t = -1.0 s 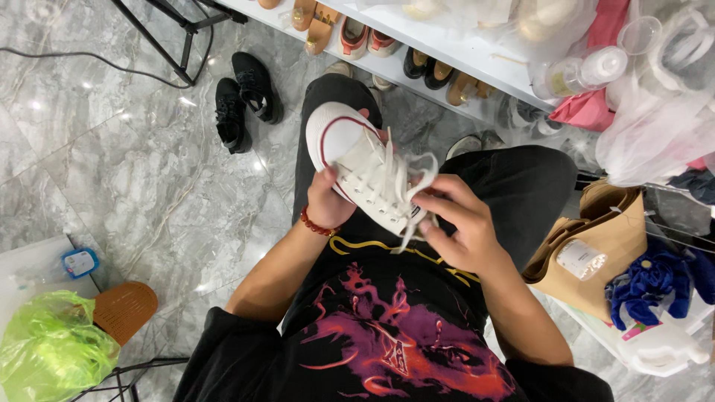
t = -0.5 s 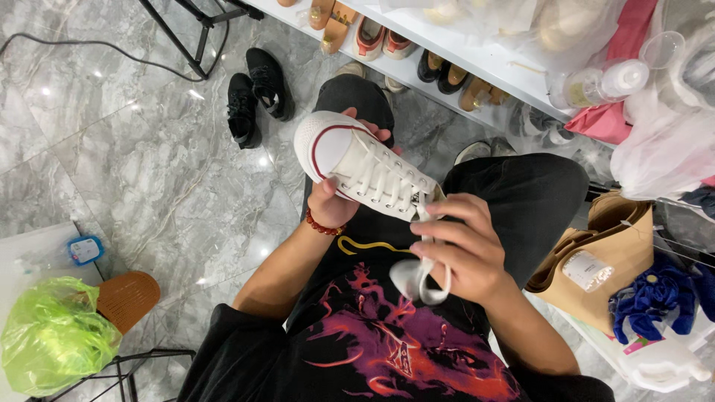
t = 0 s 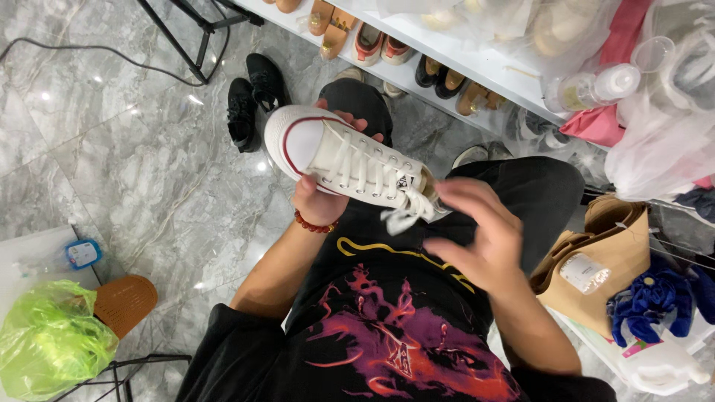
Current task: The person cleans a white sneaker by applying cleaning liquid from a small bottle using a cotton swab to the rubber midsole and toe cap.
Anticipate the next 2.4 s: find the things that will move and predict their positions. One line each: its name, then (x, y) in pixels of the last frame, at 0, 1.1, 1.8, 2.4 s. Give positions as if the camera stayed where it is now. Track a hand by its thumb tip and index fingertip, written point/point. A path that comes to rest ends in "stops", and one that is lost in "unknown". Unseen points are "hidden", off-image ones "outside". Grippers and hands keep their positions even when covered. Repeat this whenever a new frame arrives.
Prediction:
white canvas sneaker with red stripe: (352, 163) (381, 158) outside outside
left hand: (311, 182)/(325, 103) (318, 143)/(352, 123) (362, 154)/(371, 140) (349, 149)/(359, 135)
right hand: (422, 248)/(440, 199) (424, 213)/(453, 153) outside outside

